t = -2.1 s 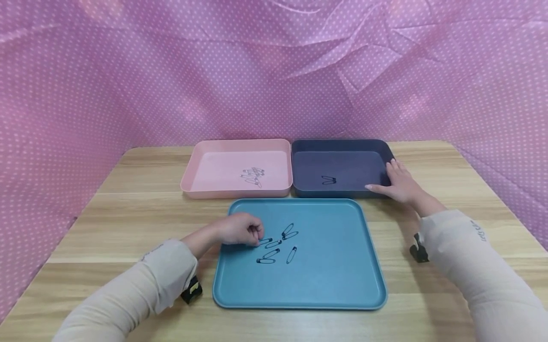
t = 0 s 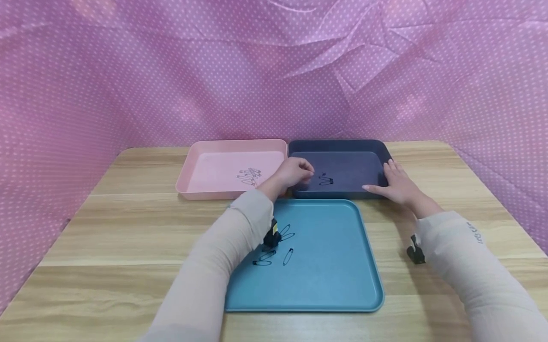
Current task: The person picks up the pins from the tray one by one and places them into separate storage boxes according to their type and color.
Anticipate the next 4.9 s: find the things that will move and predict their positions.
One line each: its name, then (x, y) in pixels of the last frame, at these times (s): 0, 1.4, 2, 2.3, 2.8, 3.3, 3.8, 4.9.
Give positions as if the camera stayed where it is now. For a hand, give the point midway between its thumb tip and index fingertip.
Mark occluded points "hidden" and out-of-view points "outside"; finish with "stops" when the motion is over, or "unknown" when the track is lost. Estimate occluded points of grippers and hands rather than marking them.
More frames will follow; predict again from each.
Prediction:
black safety pin: (311, 177) (324, 176) stops
left hand: (309, 173) (314, 174) (317, 172) (309, 176) (303, 191) (289, 208) (282, 224) (277, 229)

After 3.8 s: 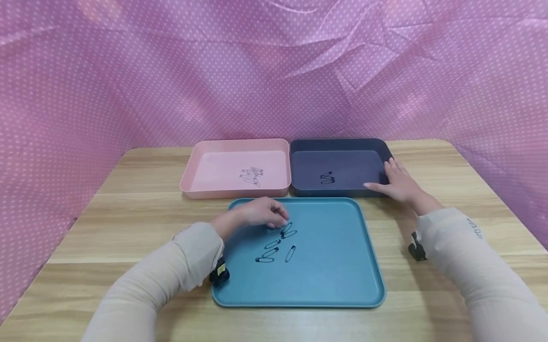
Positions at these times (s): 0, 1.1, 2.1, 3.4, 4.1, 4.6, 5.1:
black safety pin: (287, 228) (286, 226) (289, 229) (312, 177) (319, 170) (324, 169) (325, 169)
left hand: (284, 221) (279, 226) (280, 226) (312, 172) (315, 168) (316, 164) (316, 163)

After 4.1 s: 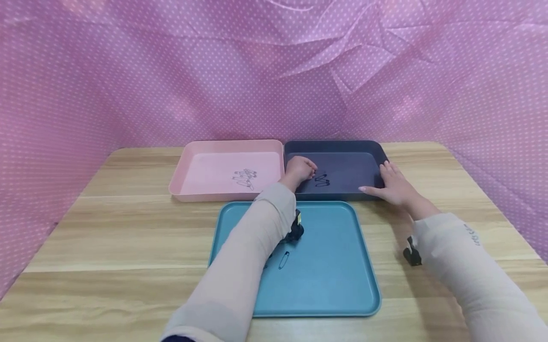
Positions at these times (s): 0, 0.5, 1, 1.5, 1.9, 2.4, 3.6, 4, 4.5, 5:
black safety pin: (285, 241) (285, 241) (285, 241) (285, 241) (285, 241) (285, 241) (284, 240) (285, 243) (285, 240) (287, 208)
left hand: (310, 171) (311, 166) (312, 166) (308, 168) (304, 177) (295, 198) (281, 237) (280, 241) (280, 239) (291, 203)

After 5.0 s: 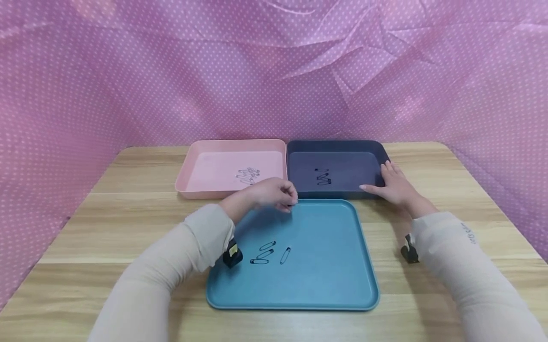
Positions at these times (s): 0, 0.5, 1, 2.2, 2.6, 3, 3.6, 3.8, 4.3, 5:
black safety pin: (289, 206) (304, 182) (312, 178) (318, 182) stops
left hand: (293, 201) (306, 177) (313, 172) (317, 171) (314, 170) (309, 180) (291, 202) (283, 211) (268, 225) (263, 236)

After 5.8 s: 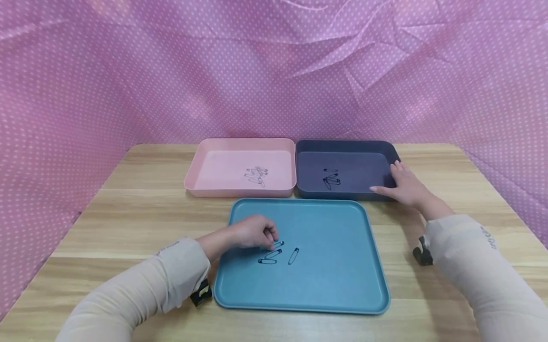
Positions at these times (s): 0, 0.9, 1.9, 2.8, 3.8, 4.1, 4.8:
black safety pin: (276, 245) (279, 239) (312, 179) (330, 178) (333, 176) stops
left hand: (271, 244) (272, 239) (312, 175) (328, 172) (330, 172) (332, 172) (320, 180)

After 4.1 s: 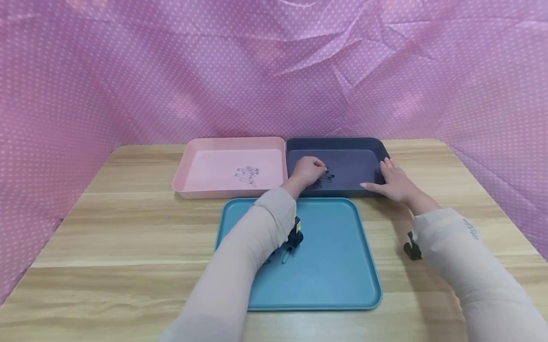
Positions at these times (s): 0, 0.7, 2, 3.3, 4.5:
black safety pin: (266, 255) (266, 255) (266, 255) (266, 256) (286, 216)
left hand: (322, 169) (311, 178) (276, 234) (265, 252) (284, 213)

